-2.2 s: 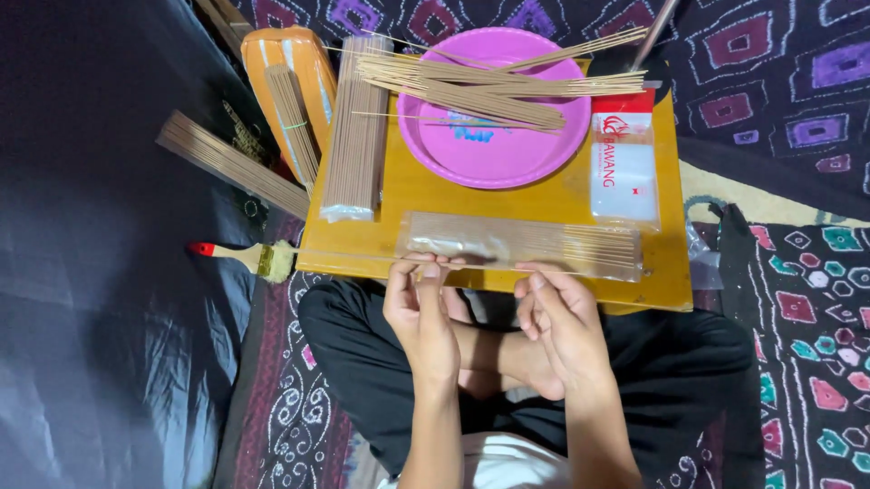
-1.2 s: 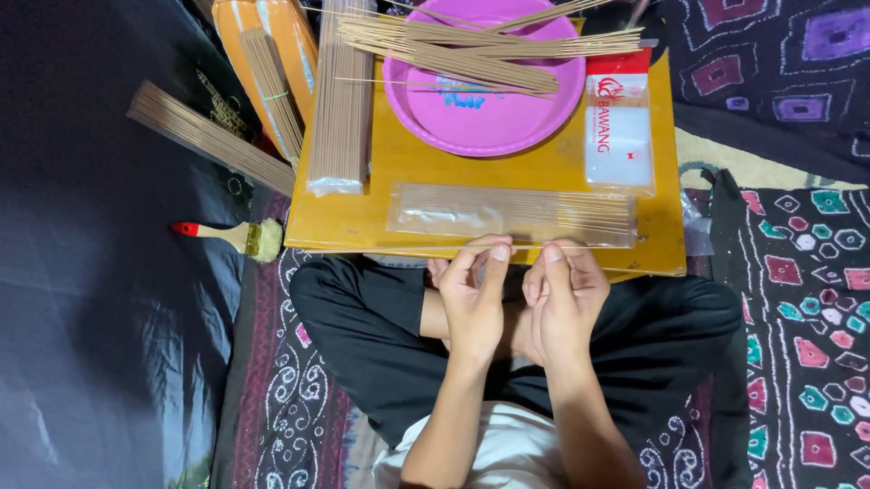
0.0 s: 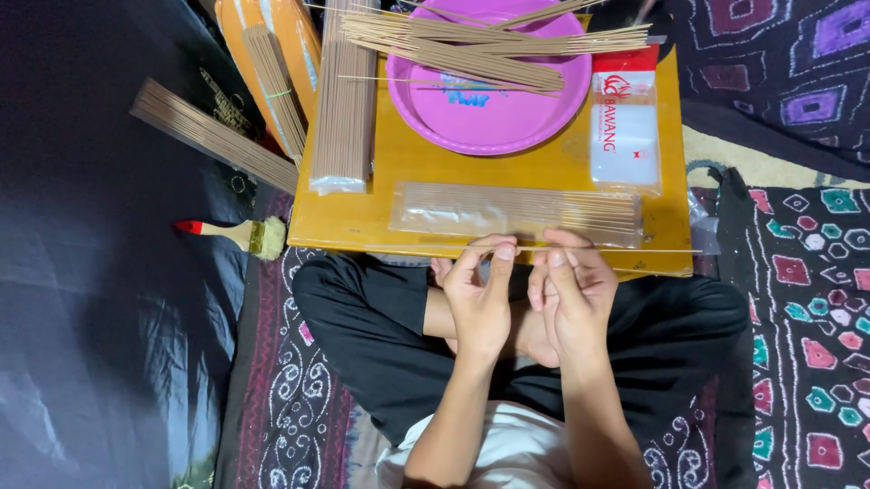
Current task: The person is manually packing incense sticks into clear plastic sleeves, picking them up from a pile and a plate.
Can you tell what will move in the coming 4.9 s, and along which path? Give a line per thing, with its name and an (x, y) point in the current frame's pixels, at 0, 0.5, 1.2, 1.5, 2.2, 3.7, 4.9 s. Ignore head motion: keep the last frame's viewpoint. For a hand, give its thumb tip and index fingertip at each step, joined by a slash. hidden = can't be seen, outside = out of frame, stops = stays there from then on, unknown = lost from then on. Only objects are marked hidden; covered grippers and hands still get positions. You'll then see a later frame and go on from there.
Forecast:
single incense stick: (533, 249) (554, 241) (579, 237) (594, 233) (621, 237) (826, 306) (726, 265)
left hand: (511, 245)/(516, 247) (509, 245)/(511, 239) (503, 245)/(510, 236) (492, 244)/(498, 235) (478, 240)/(479, 232) (534, 241)/(538, 234) (522, 253)/(533, 234)
right hand: (559, 249)/(549, 251) (590, 237)/(575, 232) (607, 233)/(590, 239) (630, 227)/(613, 224) (634, 235)/(621, 235) outside/(859, 309) (774, 263)/(752, 260)

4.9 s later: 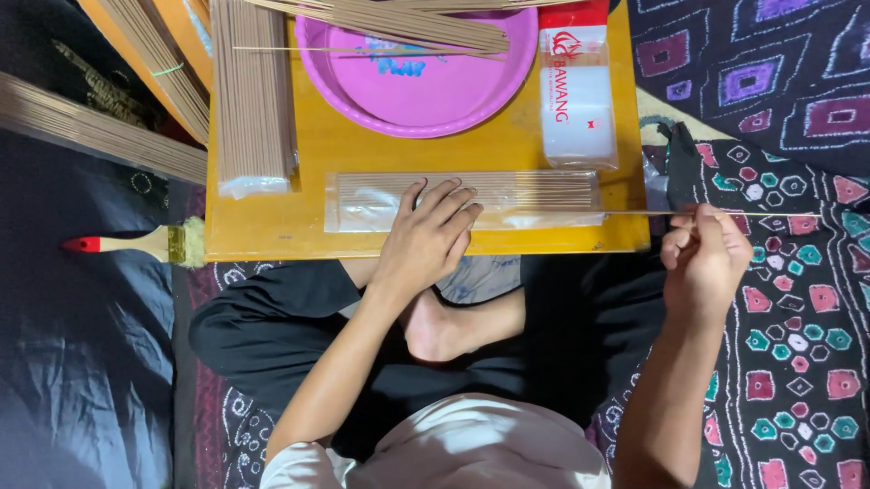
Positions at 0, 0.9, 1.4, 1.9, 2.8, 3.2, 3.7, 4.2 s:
single incense stick: (666, 213) (637, 210) (611, 210) (579, 203) (538, 202) (508, 200) (480, 199) hidden
left hand: (465, 228)/(475, 205) (476, 233)/(484, 208) (477, 233)/(486, 208) (488, 264)/(489, 206) (479, 228)/(494, 208) stops
right hand: (711, 208)/(690, 207) (675, 205)/(660, 205) (635, 208)/(624, 207) (662, 202)/(648, 205) (657, 201)/(638, 197) (646, 201)/(632, 193) (617, 205)/(609, 193) (608, 204)/(627, 171)

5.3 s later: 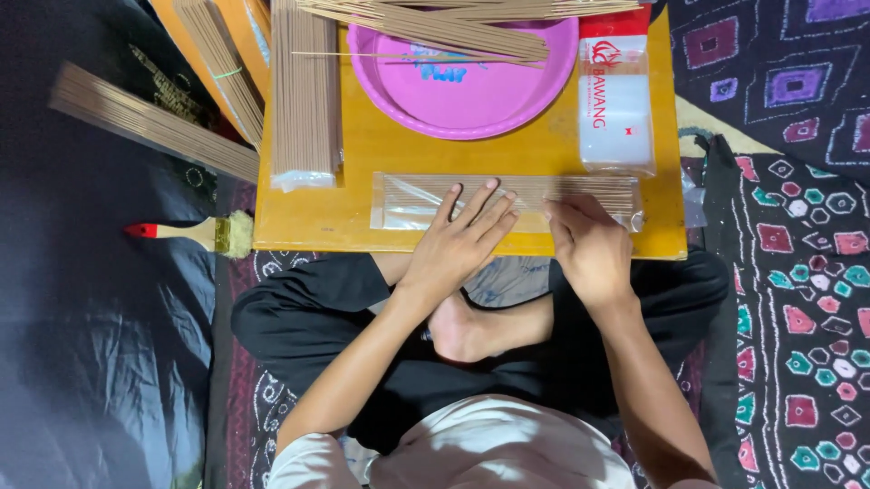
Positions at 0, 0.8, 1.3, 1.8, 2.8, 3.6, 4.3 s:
single incense stick: (417, 57) (417, 57) (417, 57) (413, 44) (361, 201) (465, 267) (496, 261)
left hand: (497, 251)/(513, 210) (459, 253)/(423, 216) (433, 142)/(429, 117) (412, 40)/(422, 39) (394, 214)/(384, 198) (509, 267)/(509, 261) (491, 262)/(498, 255)
right hand: (554, 213)/(548, 210) (551, 218)/(539, 207) (550, 121)/(549, 76) (480, 46)/(473, 55) (494, 244)/(476, 216) (526, 270)/(518, 255) (537, 264)/(528, 247)

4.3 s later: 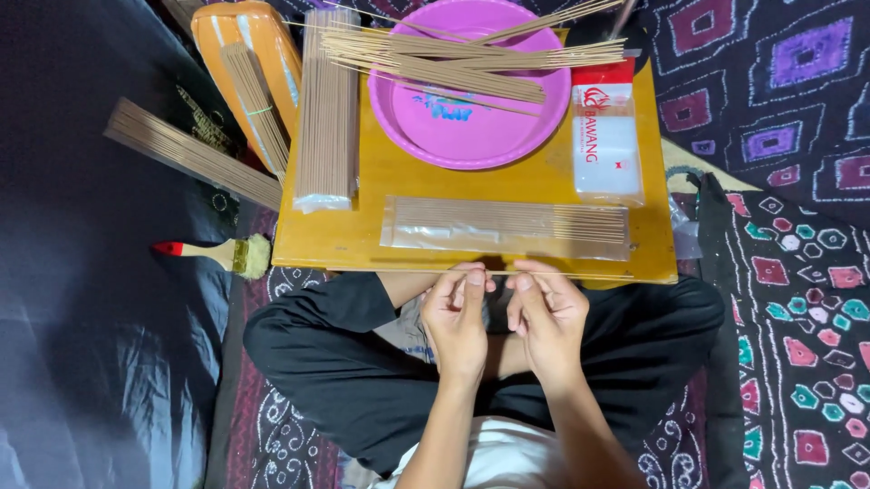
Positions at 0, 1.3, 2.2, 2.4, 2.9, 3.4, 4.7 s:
single incense stick: (487, 272) (542, 278) (576, 276) (619, 278) (680, 301) (821, 301) (716, 263)
left hand: (481, 272)/(488, 267) (482, 269)/(491, 274) (481, 273)/(491, 272) (487, 275)/(500, 275) (547, 287)/(561, 281) (532, 252)/(539, 237) (526, 254)/(545, 248)
right hand: (525, 275)/(517, 260) (532, 278)/(519, 272) (561, 275)/(540, 274) (568, 276)/(553, 268) (679, 297)/(652, 291) (801, 288)/(777, 289) (684, 261)/(674, 257)

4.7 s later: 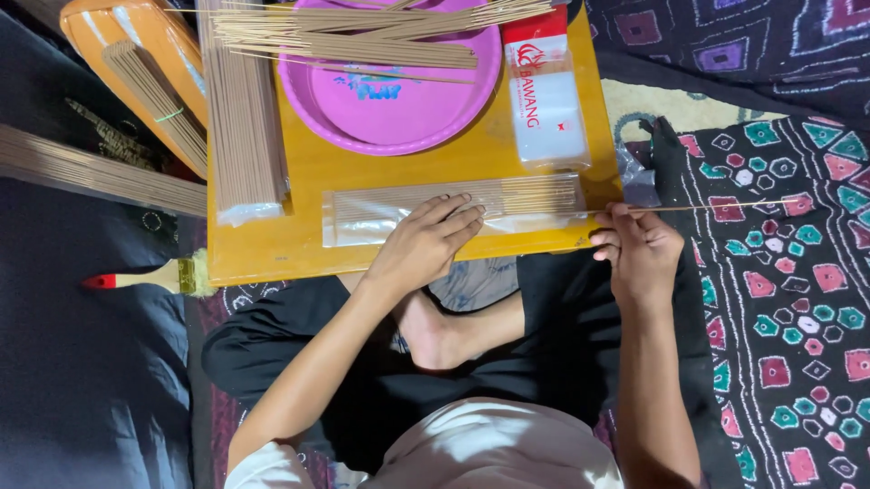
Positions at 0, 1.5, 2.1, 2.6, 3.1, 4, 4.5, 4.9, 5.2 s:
single incense stick: (652, 209) (613, 198) (584, 203) (569, 204) (552, 206) (528, 206) (511, 207) (493, 208) (484, 208)
left hand: (462, 231)/(482, 220) (466, 229)/(485, 218) (465, 258)/(481, 219) (462, 249)/(482, 218) stops
right hand: (623, 210)/(614, 207) (652, 189)/(628, 193) (617, 192)/(597, 198) (636, 191)/(616, 196) (644, 197)/(634, 203) (638, 192)/(620, 197) (630, 195)/(617, 196) (618, 194)/(599, 203) (622, 197)/(610, 192)

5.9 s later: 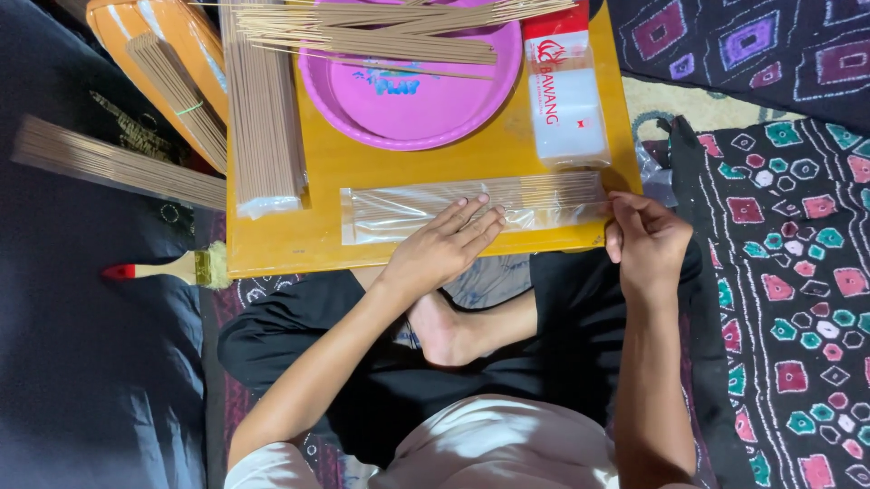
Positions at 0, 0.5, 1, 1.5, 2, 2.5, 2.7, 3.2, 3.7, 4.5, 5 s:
single incense stick: (374, 67) (374, 67) (374, 67) (374, 67) (374, 67) (374, 67) (374, 67) (374, 67) (374, 67) (369, 31) outside
clear plastic sleeve partly filled with incense sticks: (473, 208) (473, 208) (473, 208) (472, 207) (472, 205) (470, 210) (472, 205) (466, 206) (460, 196) stops
left hand: (482, 245)/(502, 219) (480, 245)/(501, 219) (479, 244)/(500, 219) (478, 246)/(499, 219) (426, 259)/(405, 223) (411, 260)/(383, 231) (424, 275)/(387, 231) (416, 218)/(379, 181) (379, 132)/(382, 117) (366, 42)/(375, 40) (330, 1)/outside
right hand: (626, 199)/(613, 194) (611, 201)/(599, 197) (630, 196)/(626, 190) (519, 192)/(514, 190) (515, 192)/(511, 191) (515, 199)/(501, 185) (512, 198)/(501, 181) (511, 195)/(501, 177) (491, 127)/(477, 102) (449, 52)/(450, 62) (474, 9)/outside

